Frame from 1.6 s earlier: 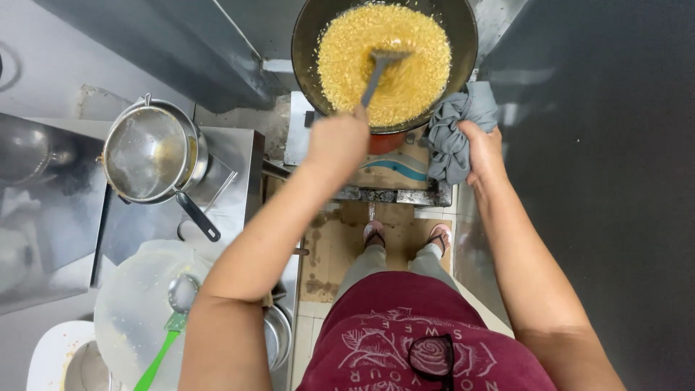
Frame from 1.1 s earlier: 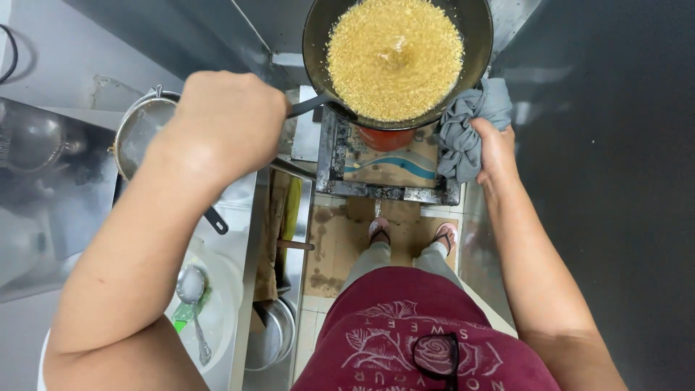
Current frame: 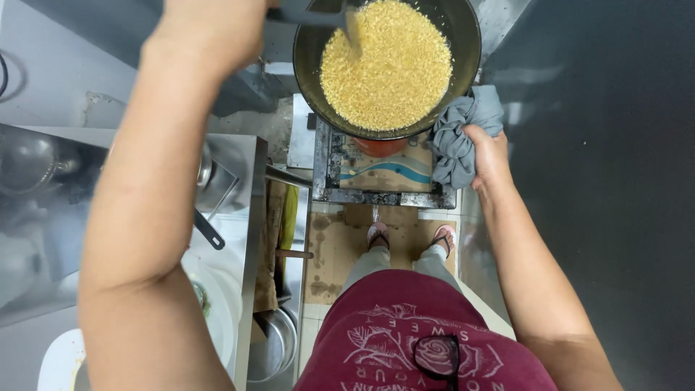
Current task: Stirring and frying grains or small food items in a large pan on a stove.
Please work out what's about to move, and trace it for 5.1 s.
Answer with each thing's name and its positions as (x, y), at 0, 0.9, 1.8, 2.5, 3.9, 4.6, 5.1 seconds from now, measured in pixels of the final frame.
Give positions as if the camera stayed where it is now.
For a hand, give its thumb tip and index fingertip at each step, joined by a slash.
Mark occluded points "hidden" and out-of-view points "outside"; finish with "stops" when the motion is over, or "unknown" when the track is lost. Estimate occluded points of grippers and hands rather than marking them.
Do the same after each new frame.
gray slotted spatula: (324, 20) (378, 120) (307, 42) (391, 56) (376, 110) (346, 81) (345, 91)
left hand: (254, 33)/(258, 30) (322, 154)/(329, 148) (280, 80)/(282, 79) (341, 66)/(345, 68) (346, 165)/(354, 151) (334, 139)/(331, 132) (335, 152)/(334, 142)

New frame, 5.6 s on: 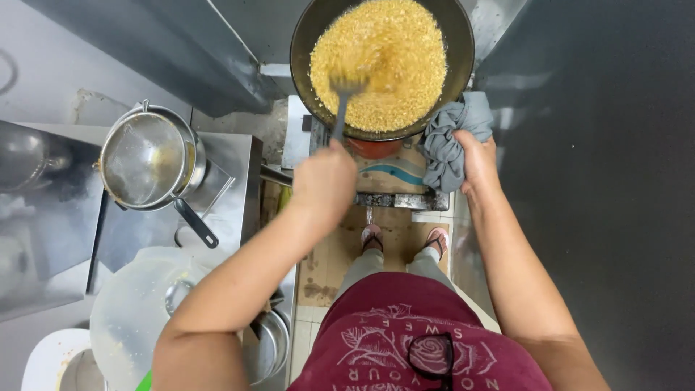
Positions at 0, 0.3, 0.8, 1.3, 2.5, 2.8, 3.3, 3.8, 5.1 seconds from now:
gray slotted spatula: (343, 102) (378, 85) (373, 81) (375, 79) (348, 113) (365, 75) (361, 72) (300, 116) (336, 25)
left hand: (335, 159)/(335, 150) (357, 141)/(360, 121) (358, 140)/(359, 121) (357, 140)/(358, 120) (348, 178)/(342, 158) (355, 135)/(353, 113) (337, 118)/(336, 119) (218, 139)/(253, 136) (263, 34)/(281, 27)
right hand: (446, 127)/(460, 121) (448, 129)/(463, 123) (448, 128)/(463, 122) (448, 129)/(462, 122) (447, 130)/(462, 122) (447, 128)/(463, 121) (446, 129)/(463, 121) (456, 135)/(458, 122) (458, 134)/(459, 124)

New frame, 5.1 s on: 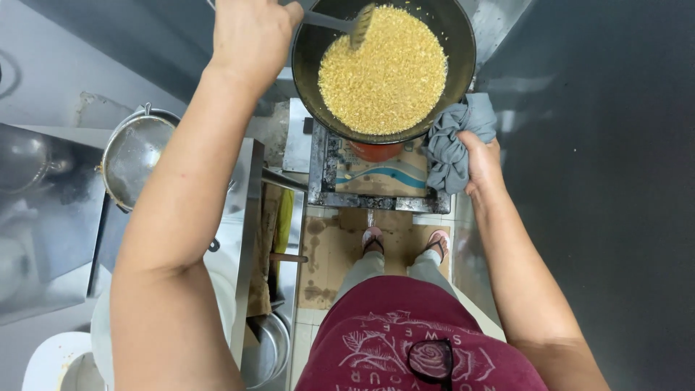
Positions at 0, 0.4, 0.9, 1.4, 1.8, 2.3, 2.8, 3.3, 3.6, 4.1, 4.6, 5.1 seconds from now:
gray slotted spatula: (337, 24) (296, 38) (306, 41) (377, 26) (372, 78) (326, 133) (353, 137) (369, 124) (326, 103) (319, 110) (307, 117) (302, 123)
left hand: (263, 33)/(281, 26) (254, 71)/(258, 67) (270, 70)/(277, 71) (319, 39)/(330, 40) (307, 72)/(320, 70) (278, 160)/(280, 160) (308, 164)/(312, 161) (337, 160)/(343, 149) (307, 177)/(303, 161) (313, 178)/(308, 162) (298, 199)/(294, 180) (293, 202)/(292, 184)
right hand: (459, 134)/(460, 124) (458, 133)/(461, 123) (457, 134)/(459, 124) (458, 134)/(461, 124) (457, 134)/(459, 123) (458, 133)/(458, 123) (448, 127)/(464, 120) (451, 131)/(467, 123) (448, 128)/(464, 122) (447, 129)/(468, 123) stops

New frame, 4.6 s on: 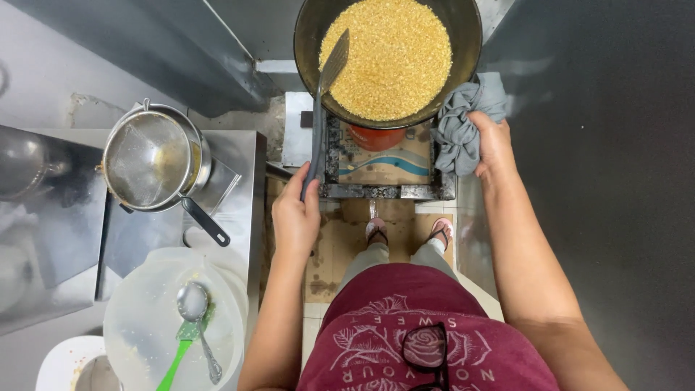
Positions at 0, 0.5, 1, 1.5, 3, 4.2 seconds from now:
gray slotted spatula: (319, 100) (313, 107) (318, 108) (354, 35) (326, 122) (363, 35)
left hand: (314, 185)/(308, 166) (307, 189)/(305, 171) (311, 190)/(314, 175) (336, 103)/(334, 85) (264, 173)/(285, 159) (328, 84)/(337, 75)

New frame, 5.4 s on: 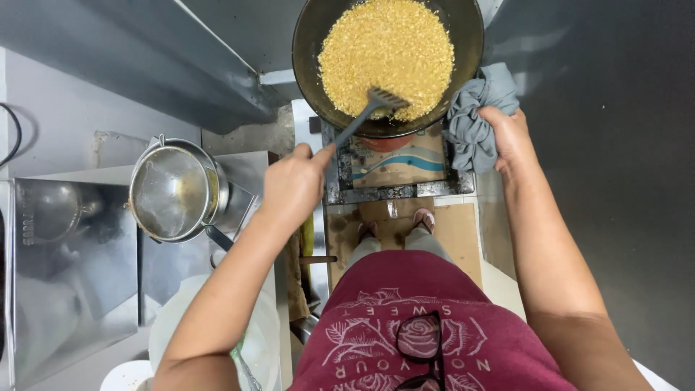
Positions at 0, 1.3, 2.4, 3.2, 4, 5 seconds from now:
gray slotted spatula: (364, 114) (317, 111) (344, 38) (305, 121) (351, 32) (348, 131)
left hand: (319, 166)/(329, 151) (274, 157)/(285, 149) (323, 98)/(327, 82) (250, 159)/(260, 155) (329, 96)/(332, 81) (308, 186)/(318, 172)

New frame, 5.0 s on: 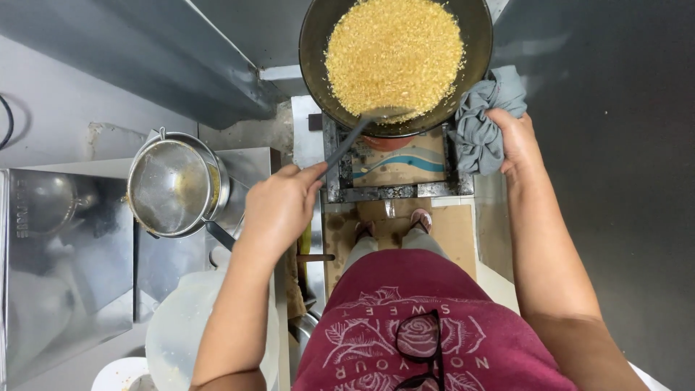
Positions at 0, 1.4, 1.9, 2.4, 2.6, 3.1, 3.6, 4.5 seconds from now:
gray slotted spatula: (357, 129) (313, 114) (310, 108) (310, 69) (322, 45) (377, 17) (388, 74) (374, 121)
left hand: (316, 184)/(325, 170) (309, 194)/(308, 177) (306, 185)/(306, 165) (310, 131)/(306, 111) (315, 106)/(315, 86) (334, 48)/(343, 43) (333, 94)/(342, 84) (337, 162)/(343, 149)

